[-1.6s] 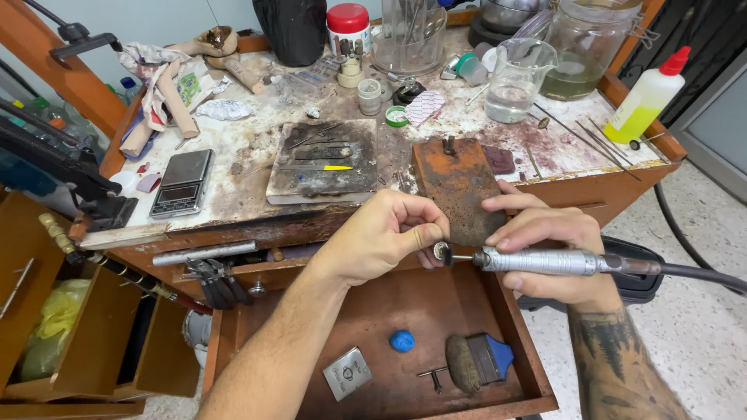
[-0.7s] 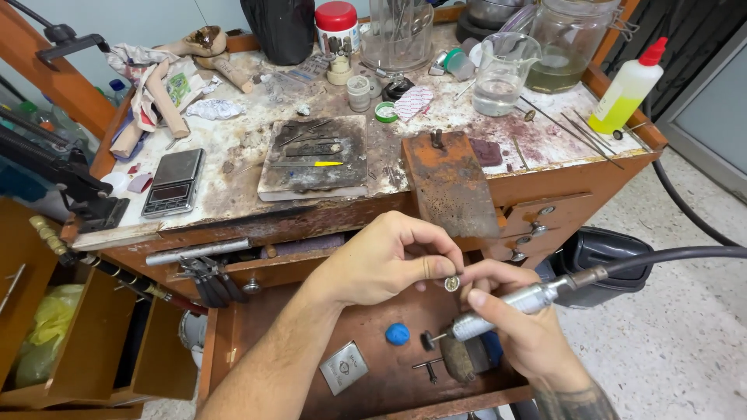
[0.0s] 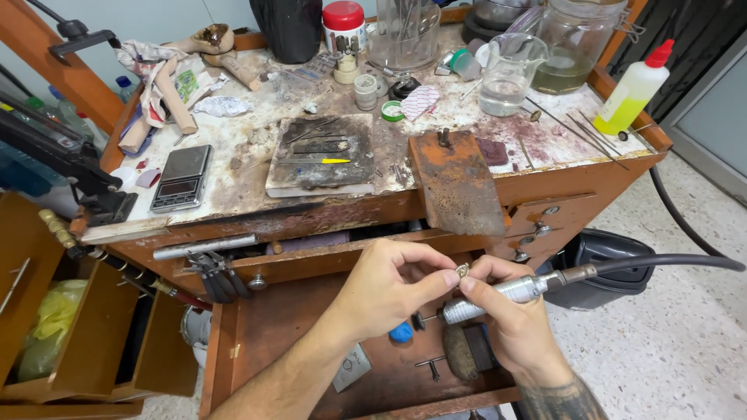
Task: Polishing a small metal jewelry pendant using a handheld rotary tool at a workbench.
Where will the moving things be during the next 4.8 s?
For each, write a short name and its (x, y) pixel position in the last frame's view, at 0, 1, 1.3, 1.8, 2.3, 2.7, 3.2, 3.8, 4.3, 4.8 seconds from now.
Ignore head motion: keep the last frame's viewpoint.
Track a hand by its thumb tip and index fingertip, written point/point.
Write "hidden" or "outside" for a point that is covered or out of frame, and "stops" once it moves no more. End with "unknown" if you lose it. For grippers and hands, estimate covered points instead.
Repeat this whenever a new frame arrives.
small metal pendant: (462, 271) (449, 281) (446, 272) (444, 262) (441, 225) stops
silver rotary tool handpiece: (496, 297) (494, 298) (488, 296) (492, 288) (539, 264) (527, 262) stops
left hand: (458, 276)/(459, 278) (452, 301)/(456, 264) (447, 277)/(452, 263) (445, 266)/(454, 255) (440, 231)/(445, 213) stops
right hand: (461, 280)/(464, 295) (454, 284)/(448, 286) (451, 281)/(445, 280) (455, 279)/(449, 274) (494, 266)/(521, 248) (486, 260)/(506, 242) (481, 266)/(499, 246) (483, 269)/(500, 248) (484, 260)/(500, 242) (483, 266)/(500, 247)

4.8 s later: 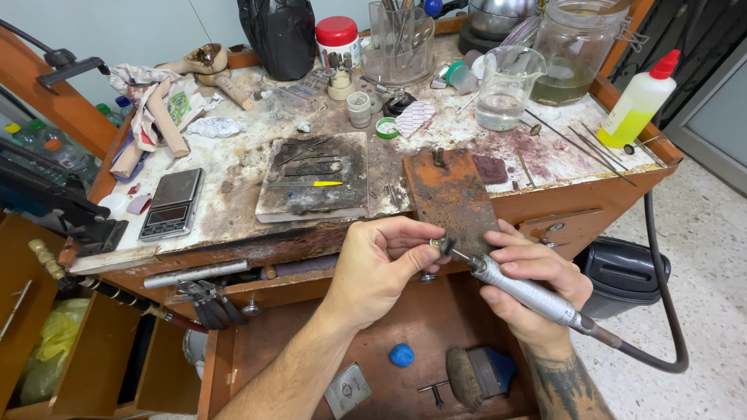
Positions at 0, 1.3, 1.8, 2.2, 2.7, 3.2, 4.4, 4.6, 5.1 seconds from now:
silver rotary tool handpiece: (529, 292) (538, 289) (539, 295) (600, 233) (559, 207) (559, 210) (540, 300) (533, 304) (540, 294)
right hand: (485, 292)/(503, 270) (490, 295)/(512, 273) (490, 306)/(509, 281) (555, 224)/(574, 200) (509, 191)/(530, 175) (510, 196)/(531, 181) (502, 301)/(516, 276) (493, 299)/(510, 280) (504, 290)/(520, 271)

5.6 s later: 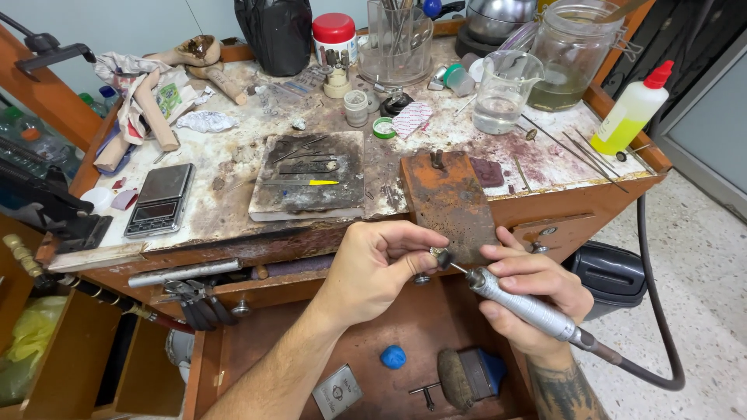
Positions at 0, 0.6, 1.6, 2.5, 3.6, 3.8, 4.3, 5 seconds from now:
silver rotary tool handpiece: (528, 309) (528, 311) (526, 310) (529, 303) (528, 300) (528, 301) (527, 301) (546, 307)
right hand: (486, 303)/(503, 284) (483, 306)/(502, 288) (483, 306)/(501, 286) (488, 301)/(503, 279) (484, 300)/(500, 277) (484, 301)/(499, 278) (483, 299)/(499, 277) (511, 310)/(523, 283)

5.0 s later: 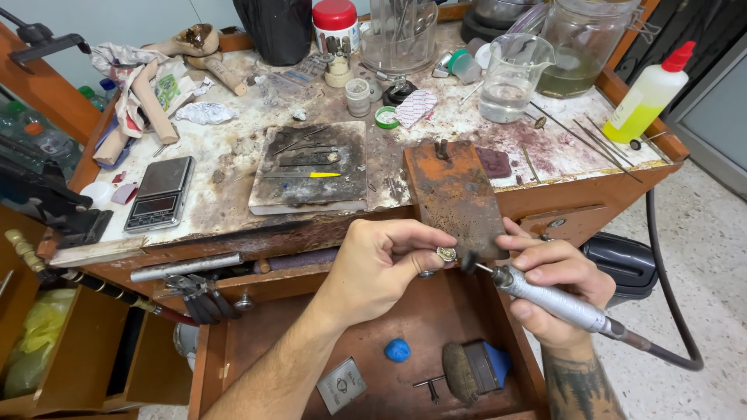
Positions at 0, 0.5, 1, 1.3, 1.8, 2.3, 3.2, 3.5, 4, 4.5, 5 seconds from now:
silver rotary tool handpiece: (553, 302) (539, 304) (544, 309) (549, 302) (551, 304) (542, 307) (533, 308) stops
right hand: (517, 305)/(529, 278) (498, 305)/(512, 280) (504, 312)/(513, 286) (508, 305)/(524, 278) (512, 305)/(527, 278) (503, 308)/(521, 283) (491, 308)/(509, 282) stops

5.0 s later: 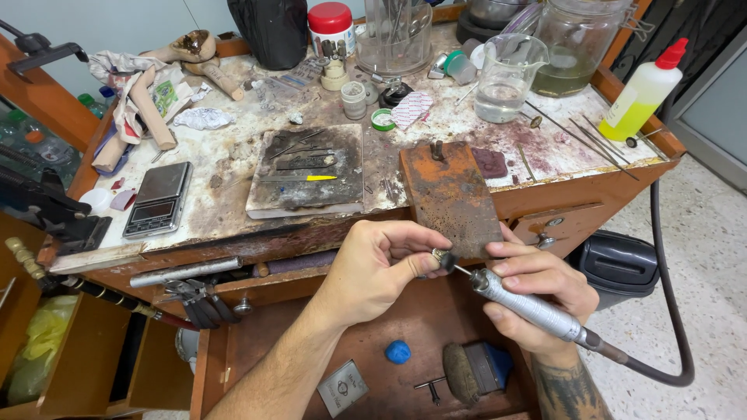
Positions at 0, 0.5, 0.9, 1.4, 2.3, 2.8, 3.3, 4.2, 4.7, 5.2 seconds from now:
silver rotary tool handpiece: (530, 308) (542, 305) (531, 308) (527, 304) (531, 307) (560, 308) (546, 307) (536, 301) (532, 300) (527, 299)
right hand: (488, 307)/(505, 283) (504, 304)/(520, 280) (487, 308)/(504, 285) (485, 303)/(502, 280) (489, 308)/(505, 285) (528, 314)/(536, 286) (512, 312)/(523, 284) (495, 303)/(511, 278) (491, 301)/(507, 277) (485, 301)/(502, 276)

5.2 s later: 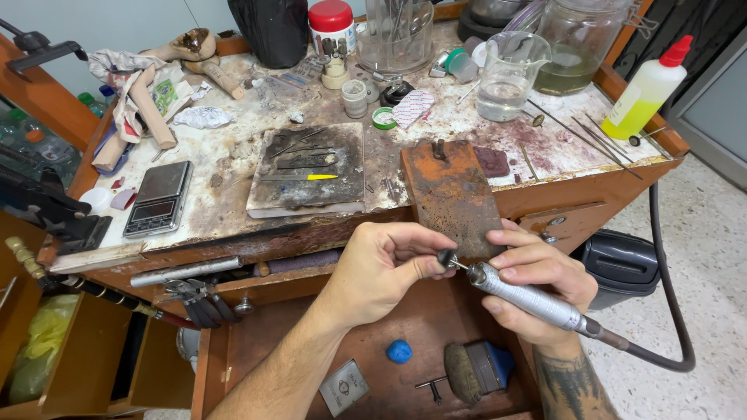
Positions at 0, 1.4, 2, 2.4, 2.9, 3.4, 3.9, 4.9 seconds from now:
silver rotary tool handpiece: (529, 299) (547, 299) (546, 298) (546, 298) (545, 298) (543, 295) (553, 301) (540, 297)
right hand: (486, 301)/(503, 275) (505, 308)/(515, 278) (501, 304)/(510, 277) (499, 304)/(511, 276) (499, 305)/(508, 277) (498, 300)/(508, 274) (508, 311)/(514, 283) (495, 305)/(503, 278)

